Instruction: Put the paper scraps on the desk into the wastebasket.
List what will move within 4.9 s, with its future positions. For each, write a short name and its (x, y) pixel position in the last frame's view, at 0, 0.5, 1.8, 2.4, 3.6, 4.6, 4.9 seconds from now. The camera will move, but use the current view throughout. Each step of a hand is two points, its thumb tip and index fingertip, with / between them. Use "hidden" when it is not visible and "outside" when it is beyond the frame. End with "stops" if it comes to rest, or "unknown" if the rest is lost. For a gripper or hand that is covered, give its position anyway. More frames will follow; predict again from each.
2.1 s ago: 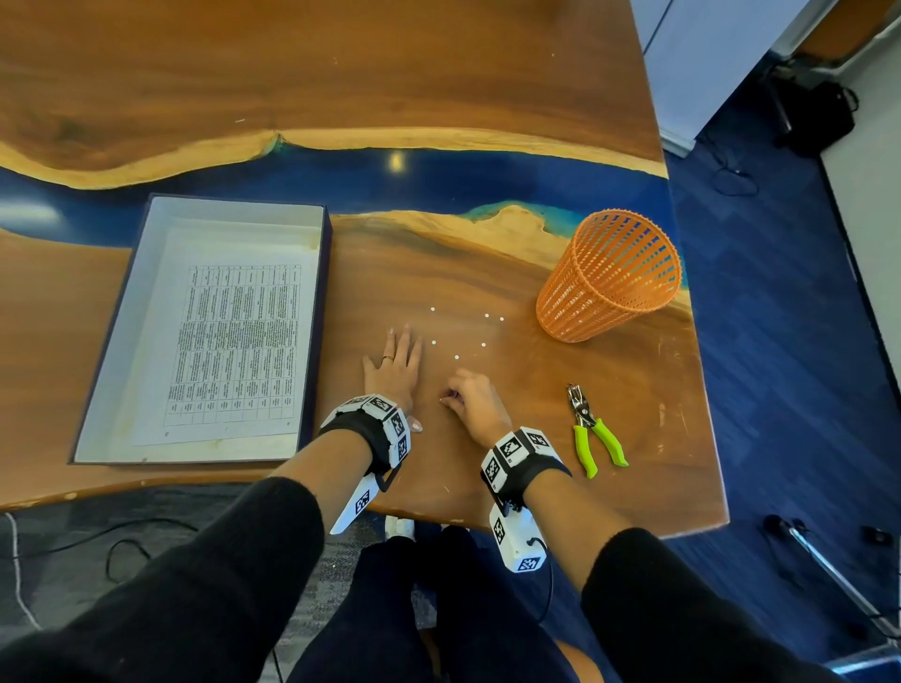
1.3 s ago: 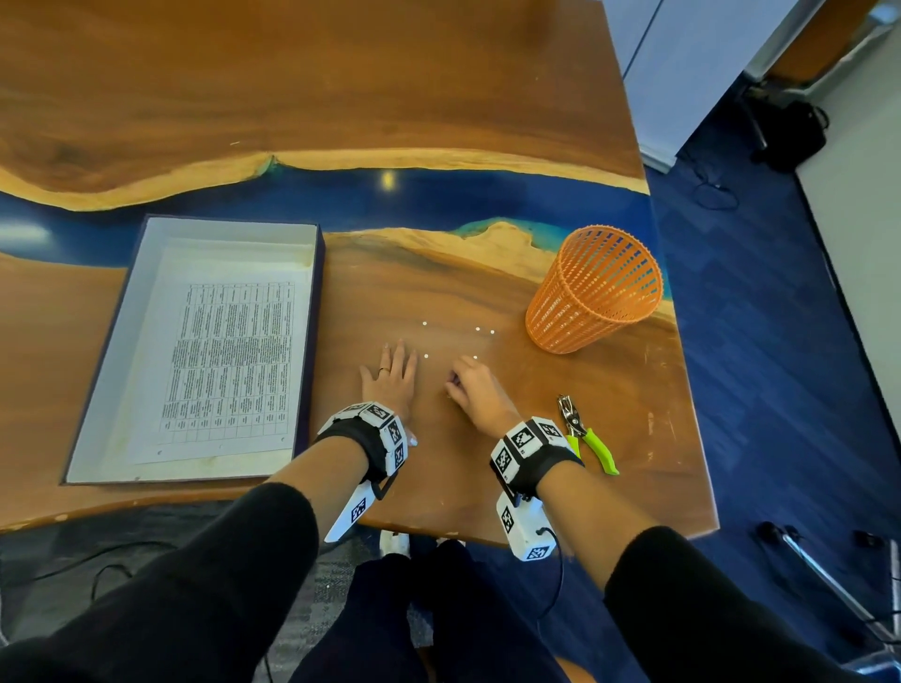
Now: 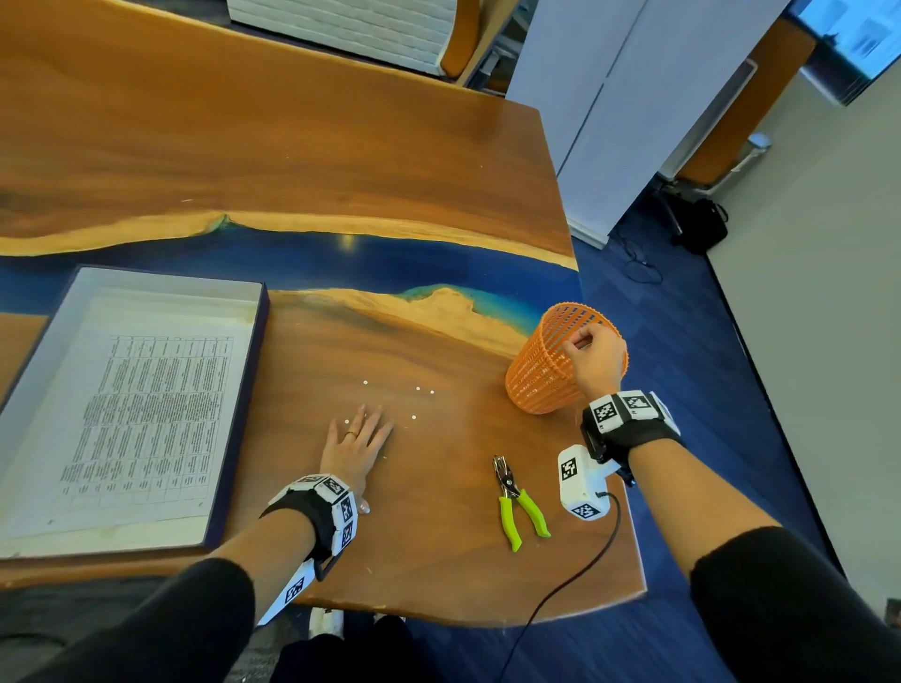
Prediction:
small white paper scrap: (432, 391) (432, 391) (431, 390) (431, 392) (507, 309) hidden hidden
left hand: (365, 508)/(388, 416) (367, 511)/(371, 405) (341, 506)/(314, 409) (344, 510)/(312, 409) (345, 508)/(312, 408) (326, 482)/(312, 410) (321, 487)/(312, 411)
right hand: (572, 344)/(570, 345) (531, 345)/(534, 351) (431, 396)/(432, 390) (437, 390)/(433, 395) (509, 306)/(500, 312) (417, 400)/(418, 397) (410, 421)/(412, 421)

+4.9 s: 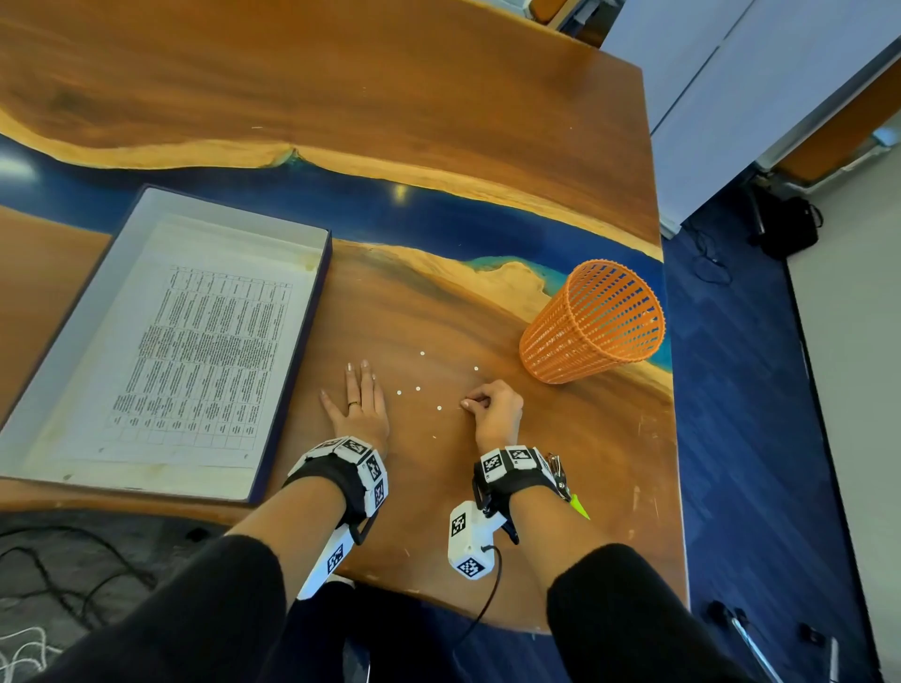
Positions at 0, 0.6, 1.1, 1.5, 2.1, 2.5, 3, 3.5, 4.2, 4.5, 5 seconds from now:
small white paper scrap: (466, 401) (467, 402) (467, 403) (469, 405) (470, 397) (532, 279) (612, 302) hidden hidden hidden hidden
left hand: (364, 455)/(364, 376) (364, 452)/(364, 374) (386, 486)/(364, 375) (386, 486)/(364, 375) (386, 486)/(364, 376) (386, 485)/(368, 380) (388, 483)/(368, 379) (386, 483)/(368, 378) (372, 459)/(367, 381) (367, 457)/(366, 381) (399, 478)/(367, 380)
right hand: (464, 403)/(466, 402) (469, 401)/(470, 406) (472, 401)/(471, 404) (469, 408)/(470, 405) (475, 394)/(472, 395) (532, 280)/(527, 286) (611, 297)/(606, 313) (577, 288)/(575, 285) (476, 372)/(481, 369) stops

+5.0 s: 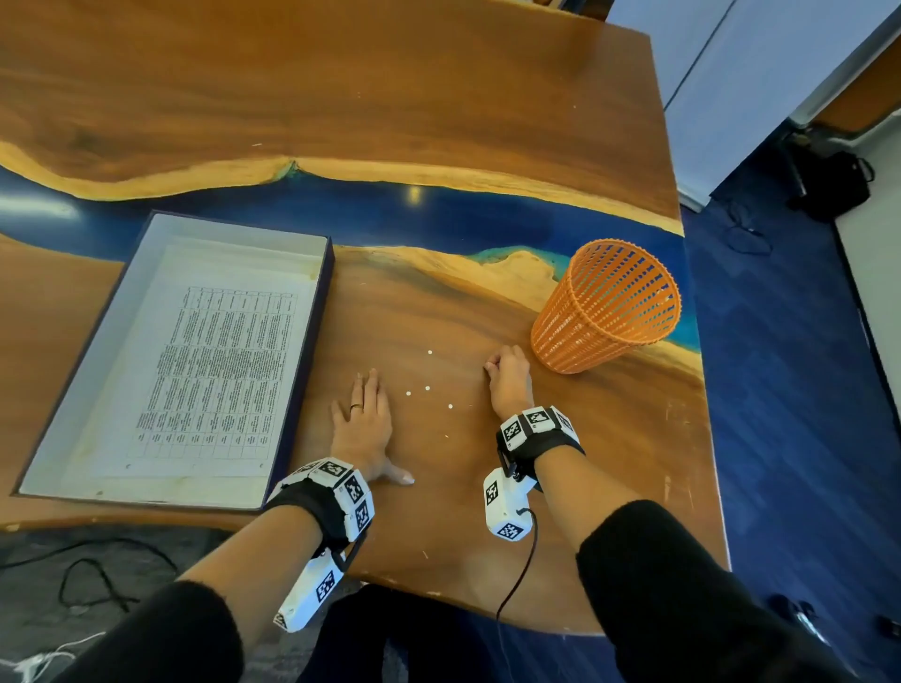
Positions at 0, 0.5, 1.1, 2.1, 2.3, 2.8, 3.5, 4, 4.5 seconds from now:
small white paper scrap: (486, 365) (500, 374) (499, 373) (544, 272) (627, 263) hidden hidden hidden hidden
small white paper scrap: (450, 406) (450, 403) (449, 404) (503, 257) (595, 263) hidden hidden hidden hidden
left hand: (413, 479)/(375, 382) (448, 407)/(444, 401) (442, 408)/(439, 414) (503, 259)/(497, 257) (600, 264)/(588, 267) (606, 286)/(598, 288) (560, 258)/(557, 255) (404, 379)/(400, 358) (404, 410)/(408, 360)
right hand: (492, 362)/(492, 365) (504, 375)/(498, 379) (503, 374)/(498, 377) (540, 277)/(535, 284) (619, 265)/(618, 272) (623, 291)/(611, 296) (634, 261)/(634, 258) (451, 354)/(447, 352) (430, 351)/(430, 353)

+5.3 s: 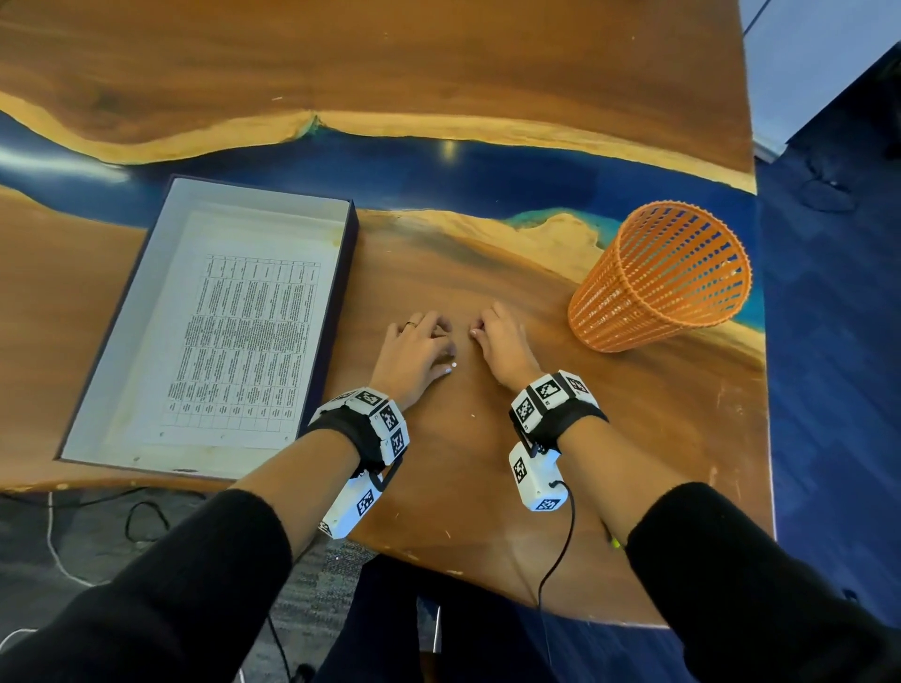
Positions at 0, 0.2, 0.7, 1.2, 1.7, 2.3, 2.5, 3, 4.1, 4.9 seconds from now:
small white paper scrap: (473, 331) (478, 333) (481, 334) (488, 333) (511, 250) (698, 275) hidden hidden hidden hidden
small white paper scrap: (453, 363) (454, 363) (454, 362) (453, 362) (479, 243) (658, 255) hidden hidden hidden hidden
left hand: (451, 366)/(450, 355) (452, 367)/(452, 360) (455, 361)/(451, 369) (432, 382)/(441, 375) (472, 247)/(475, 236) (668, 259)/(661, 259) (662, 256)/(660, 259) (661, 254)/(664, 259) (568, 231)/(560, 226) (431, 377)/(429, 366)
right hand: (476, 328)/(475, 330) (480, 332)/(481, 334) (481, 333)/(482, 332) (488, 334)/(488, 337) (509, 251)/(505, 253) (693, 277)/(688, 273) (702, 269)/(688, 267) (706, 257)/(695, 265) (618, 236)/(621, 248) (449, 408)/(465, 387)

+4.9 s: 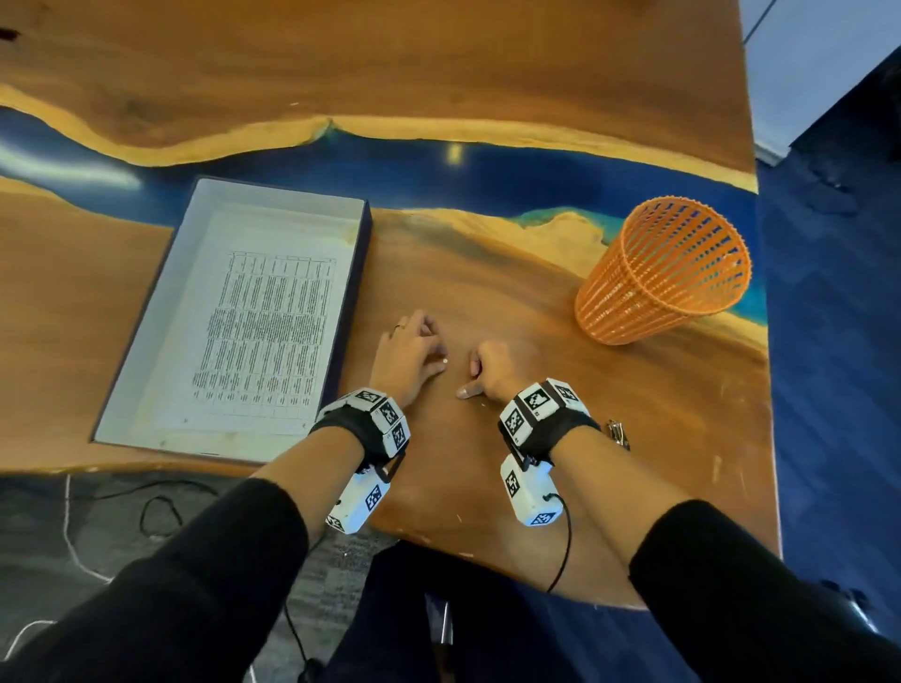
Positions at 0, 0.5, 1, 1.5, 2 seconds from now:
small white paper scrap: (443, 359) (447, 359) (450, 359) (554, 221) (708, 235)
left hand: (442, 367)/(441, 357) (443, 360)/(439, 365) (439, 360)/(433, 356) (541, 224)/(528, 231) (678, 245)/(658, 251)
right hand: (460, 398)/(475, 377) (460, 398)/(477, 377) (460, 400)/(478, 378) (482, 351)/(501, 338) (546, 360)/(561, 347)

